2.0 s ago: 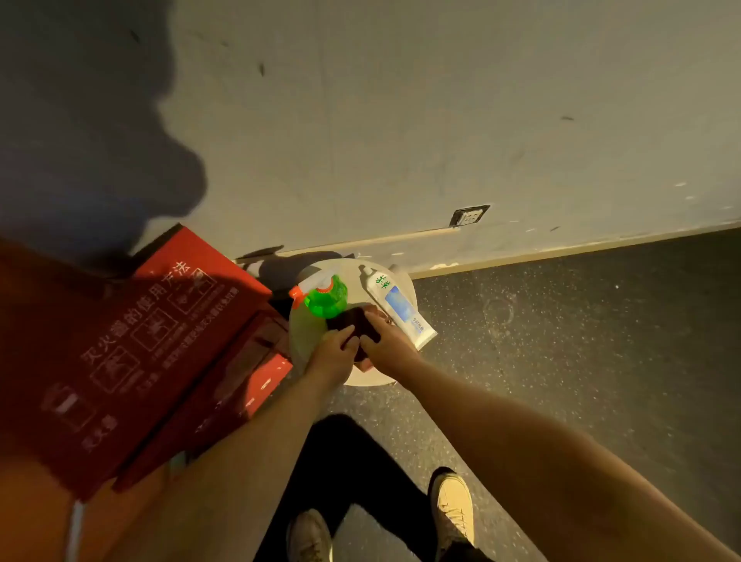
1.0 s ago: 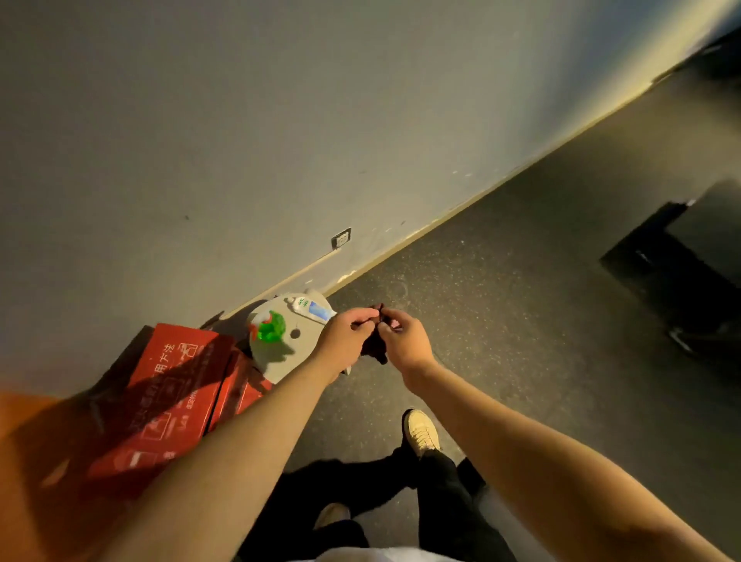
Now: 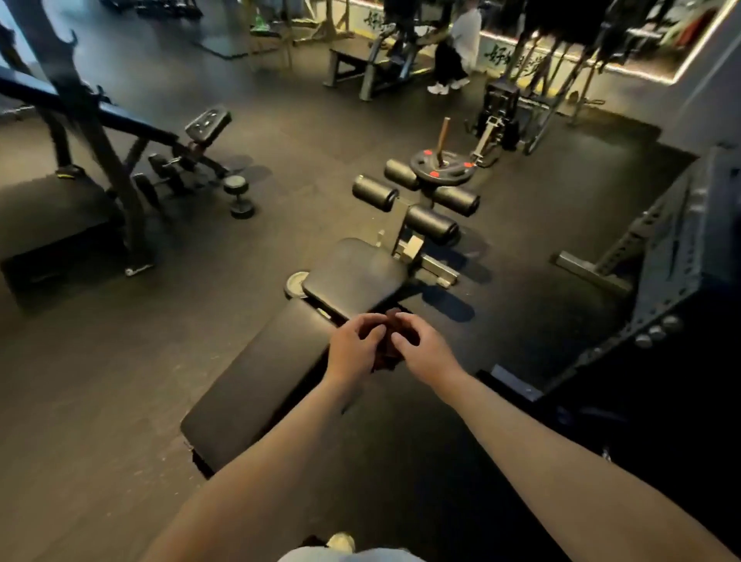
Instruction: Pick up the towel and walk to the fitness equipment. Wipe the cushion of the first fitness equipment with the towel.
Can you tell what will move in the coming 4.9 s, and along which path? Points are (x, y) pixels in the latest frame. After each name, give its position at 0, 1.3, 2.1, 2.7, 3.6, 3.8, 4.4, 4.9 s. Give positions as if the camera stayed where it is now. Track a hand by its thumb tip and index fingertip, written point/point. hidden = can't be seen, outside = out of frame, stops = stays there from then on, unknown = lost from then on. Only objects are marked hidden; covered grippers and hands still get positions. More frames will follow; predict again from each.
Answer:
dark brown towel: (388, 344) outside outside outside outside outside outside outside
left hand: (382, 326)/(388, 319) outside outside outside outside outside outside outside
right hand: (395, 334)/(393, 313) outside outside outside outside outside outside outside

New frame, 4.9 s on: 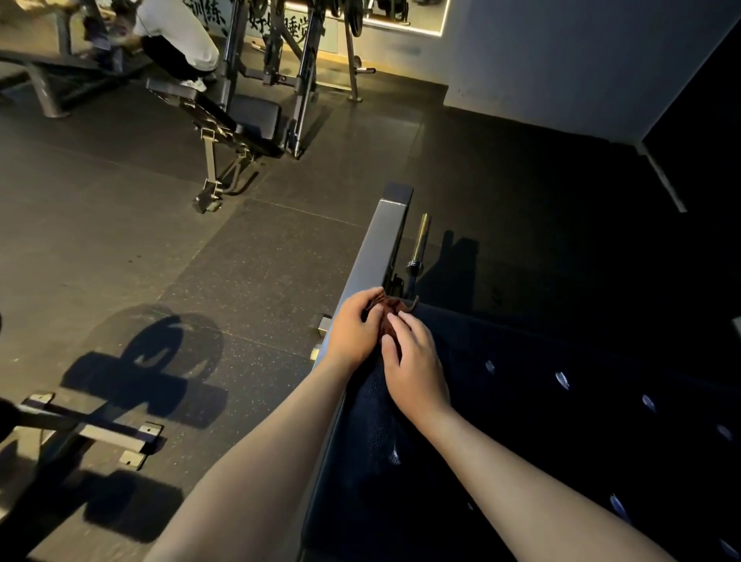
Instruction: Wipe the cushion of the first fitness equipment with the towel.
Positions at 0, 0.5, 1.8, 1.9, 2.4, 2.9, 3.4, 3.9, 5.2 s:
dark brown towel: (390, 316) (379, 326) (372, 380) (370, 392) (365, 427) (358, 492) (362, 527) outside (397, 462)
left hand: (377, 307)/(381, 291) (375, 323)/(381, 308) (366, 370)/(370, 352) (363, 384)/(367, 363) (354, 414)/(357, 390) (339, 475)/(341, 443) (329, 511)/(321, 477) outside/(389, 527) (374, 524)/(358, 467)
right hand: (388, 338)/(391, 314) (386, 339)/(385, 326) (382, 395)/(382, 368) (383, 401)/(382, 373) (379, 438)/(379, 403) (394, 497)/(391, 458) (400, 529)/(397, 490) outside/(420, 534) (399, 483)/(388, 452)

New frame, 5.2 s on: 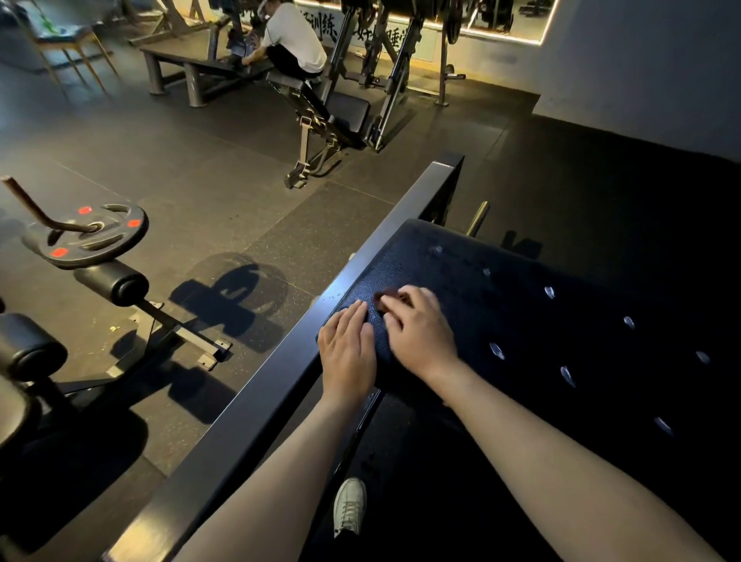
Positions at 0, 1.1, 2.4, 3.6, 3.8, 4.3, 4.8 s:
dark brown towel: (391, 302) (397, 302) (429, 247) (420, 242) (443, 228) (411, 220) (416, 233)
left hand: (364, 322)/(363, 303) (372, 302)/(368, 290) (412, 254)/(410, 246) (407, 251)/(401, 241) (408, 247)/(403, 243) (400, 242)/(404, 242) (407, 243)/(406, 235)
right hand: (389, 312)/(387, 299) (396, 311)/(387, 294) (436, 258)/(429, 243) (424, 255)/(417, 239) (440, 240)/(440, 228) (412, 229)/(405, 226) (421, 246)/(414, 239)

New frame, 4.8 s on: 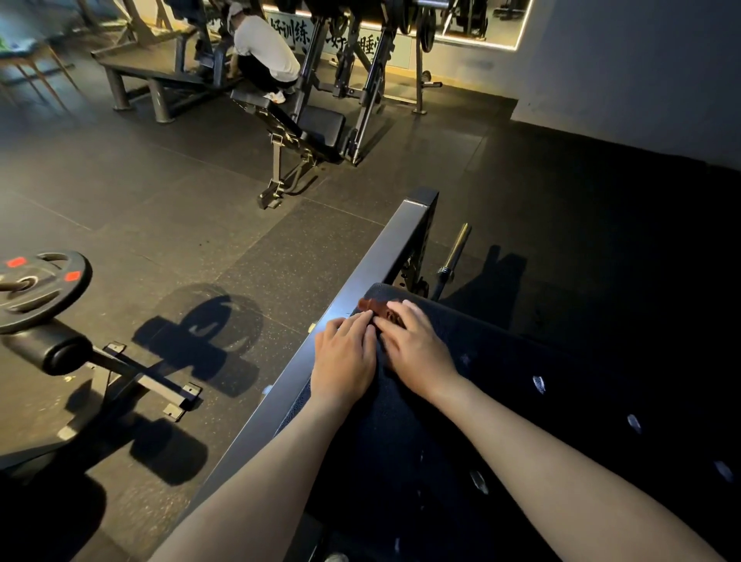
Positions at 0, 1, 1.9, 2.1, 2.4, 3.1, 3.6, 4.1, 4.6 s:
dark brown towel: (380, 312) (377, 305) (394, 324) (388, 339) (363, 373) (359, 426) (326, 419) (340, 327) (323, 345)
left hand: (368, 328)/(368, 313) (340, 359)/(338, 347) (371, 355)/(373, 336) (366, 365)/(366, 348) (350, 390)/(352, 370) (329, 490)/(325, 456) (304, 449)/(300, 415) (297, 405)/(301, 386) (284, 405)/(288, 382)
right hand: (385, 331)/(378, 318) (380, 322)/(377, 302) (395, 349)/(394, 330) (401, 364)/(394, 342) (363, 403)/(359, 383) (362, 460)/(355, 428) (338, 447)/(326, 419) (346, 350)/(343, 329) (330, 370)/(325, 349)

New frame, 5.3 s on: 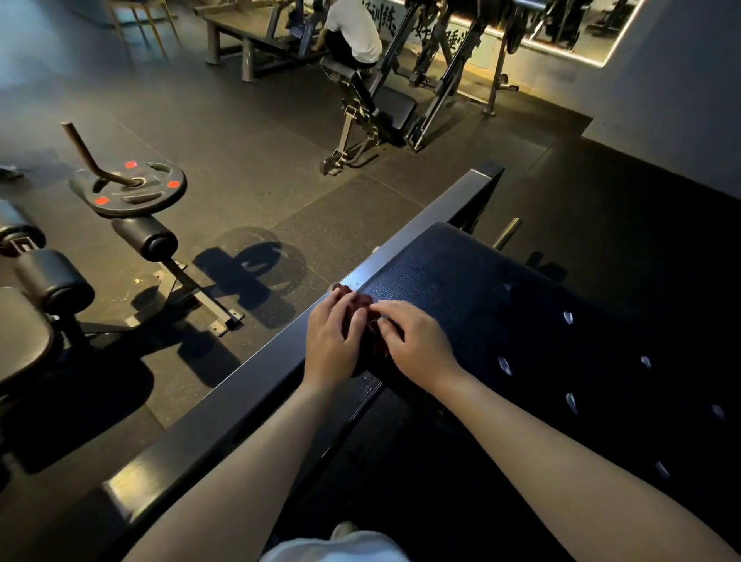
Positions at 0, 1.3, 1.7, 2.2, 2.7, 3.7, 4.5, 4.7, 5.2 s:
dark brown towel: (360, 308) (352, 327) (371, 341) (389, 353) (404, 361) (384, 358) (454, 395) (469, 398) (448, 362)
left hand: (358, 310)/(353, 294) (367, 335)/(354, 319) (380, 352)/(368, 333) (400, 371)/(395, 351) (425, 381)/(420, 357) (406, 369)/(388, 346) (475, 417)/(459, 383) (479, 410)/(462, 378) (417, 375)/(406, 350)
right hand: (384, 320)/(374, 303) (405, 363)/(395, 339) (407, 369)/(398, 348) (419, 373)/(410, 355) (446, 391)/(437, 368) (453, 400)/(444, 375) (495, 425)/(481, 400) (498, 432)/(482, 398) (444, 391)/(443, 354)

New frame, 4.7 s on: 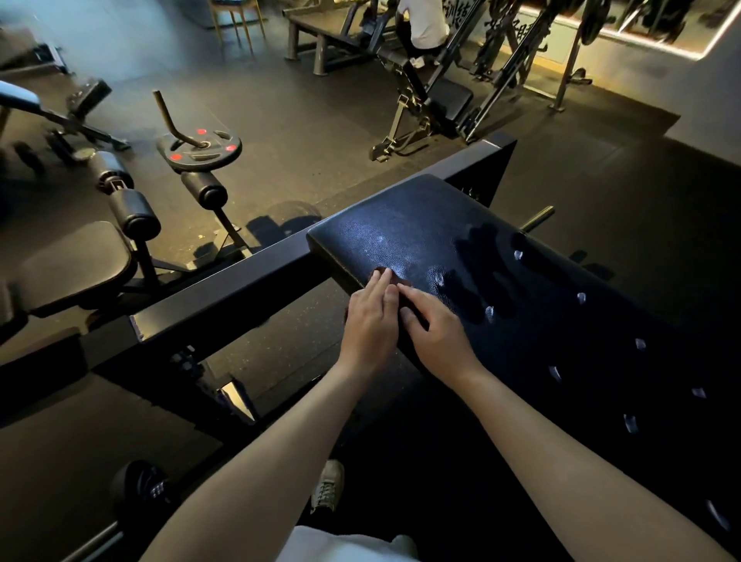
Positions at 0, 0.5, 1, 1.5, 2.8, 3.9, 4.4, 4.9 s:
dark brown towel: (386, 282) (384, 263) (361, 245) (375, 246) (437, 272) (459, 263) (447, 251) (461, 246)
left hand: (387, 287)/(386, 269) (357, 269)/(356, 254) (343, 250)/(347, 240) (355, 255)/(360, 248) (415, 273)/(411, 266) (430, 273)/(425, 262) (438, 256)/(441, 253) (441, 249)/(439, 239)
right hand: (403, 310)/(397, 284) (374, 282)/(383, 259) (354, 255)/(359, 241) (378, 258)/(380, 248) (427, 295)/(436, 271) (459, 270)/(472, 254) (441, 271)/(445, 258) (469, 256)/(475, 240)

